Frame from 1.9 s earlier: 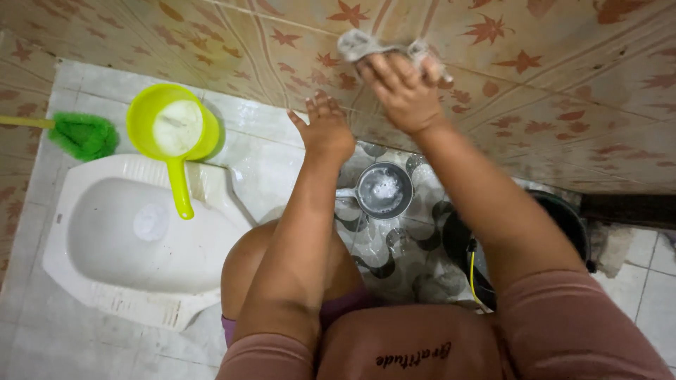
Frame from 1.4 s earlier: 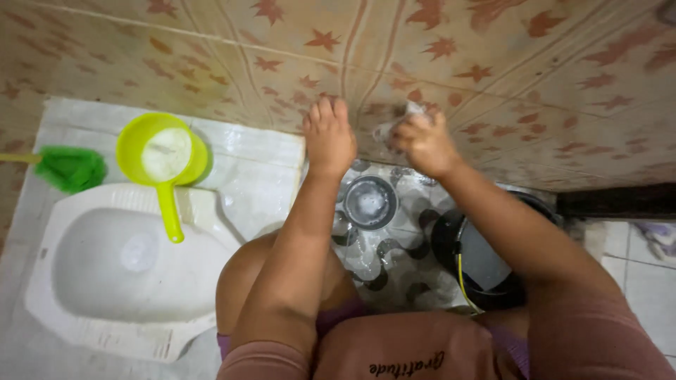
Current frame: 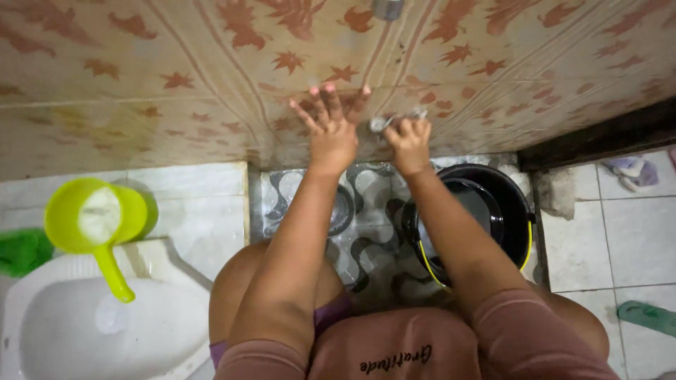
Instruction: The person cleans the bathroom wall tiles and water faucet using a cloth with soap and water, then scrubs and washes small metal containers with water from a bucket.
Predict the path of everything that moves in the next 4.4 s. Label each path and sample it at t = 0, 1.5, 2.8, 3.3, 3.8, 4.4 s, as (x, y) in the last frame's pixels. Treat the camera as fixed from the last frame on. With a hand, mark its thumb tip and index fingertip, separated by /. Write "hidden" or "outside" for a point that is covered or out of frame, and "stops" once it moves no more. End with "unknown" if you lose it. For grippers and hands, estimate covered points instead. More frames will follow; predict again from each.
gray-white cleaning cloth: (396, 119) hidden (406, 136) (345, 213) (371, 189) (419, 145)
left hand: (349, 121)/(365, 91) (333, 92)/(381, 75) unknown

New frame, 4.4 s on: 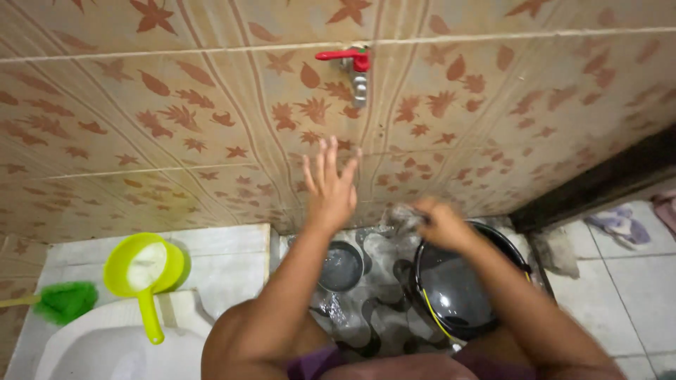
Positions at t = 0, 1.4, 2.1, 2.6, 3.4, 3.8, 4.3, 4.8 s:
gray-white cleaning cloth: (401, 216) hidden (446, 28) (326, 134) (335, 192) (337, 210) (385, 211) (338, 228)
left hand: (349, 187)/(357, 155) (337, 146)/(367, 118) (348, 153)/(369, 117) (306, 240)/(311, 210) (307, 248)/(302, 231) (304, 255)/(300, 241) (307, 255)/(301, 227) (287, 252)/(279, 217)

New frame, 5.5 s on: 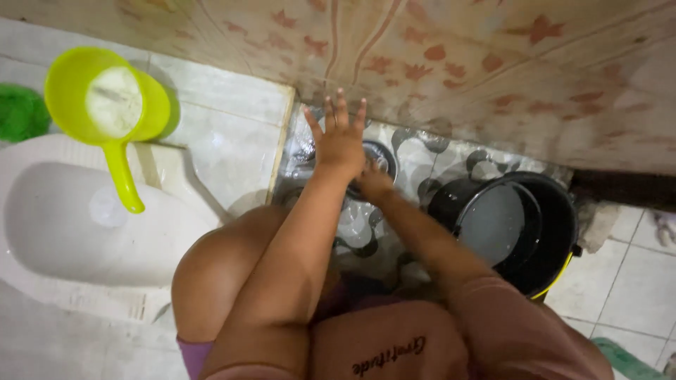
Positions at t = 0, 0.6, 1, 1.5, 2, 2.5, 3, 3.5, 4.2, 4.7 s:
gray-white cleaning cloth: (398, 132) (414, 163) (523, 60) (504, 132) (529, 109) outside (517, 136) (389, 126) (242, 114) (242, 114)
left hand: (354, 148)/(360, 101) (369, 133)/(377, 85) (389, 121)/(393, 79) (400, 131)/(426, 89) (408, 119)/(451, 76) (402, 114)/(441, 75) (400, 126)/(442, 85) (411, 133)/(447, 109) (378, 128)/(390, 109) (349, 128)/(348, 108)
right hand: (357, 192)/(354, 168) (412, 173)/(403, 156) (468, 91)/(484, 57) (472, 138)/(464, 125) (479, 118)/(473, 104) (623, 122)/(647, 106) (462, 138)/(478, 126) (377, 161)/(379, 149) (371, 172)/(388, 160) (378, 181)/(381, 172)

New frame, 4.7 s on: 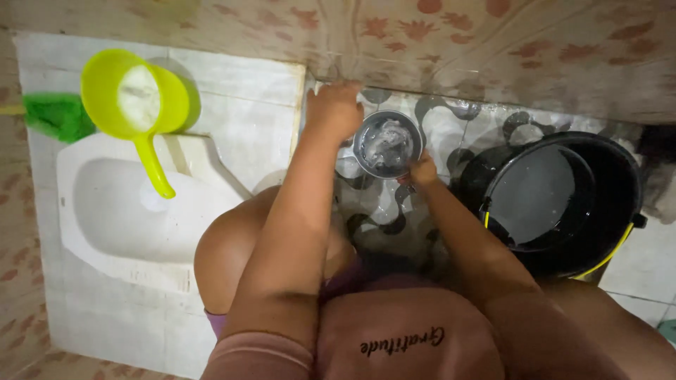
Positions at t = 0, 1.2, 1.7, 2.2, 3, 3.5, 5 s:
gray water dipper: (388, 145) (246, 99) stops
black bucket with yellow handle: (558, 206) (558, 206) (541, 192) (510, 182) (424, 172) stops
lime-green water dipper: (132, 96) (132, 96) (132, 96) (132, 96) (132, 96) (147, 95) (161, 70)
left hand: (360, 108)/(359, 86) (416, 127)/(417, 117) (469, 182)/(463, 167) (432, 169)/(427, 158) (195, 75)/(162, 53) (185, 139)/(176, 142) (182, 124)/(180, 123)
right hand: (407, 159)/(411, 149) (496, 151)/(497, 135) (578, 199)/(626, 192) (557, 196)/(586, 179) (437, 142)/(444, 109) (307, 128)/(294, 118) (139, 90)/(129, 63)

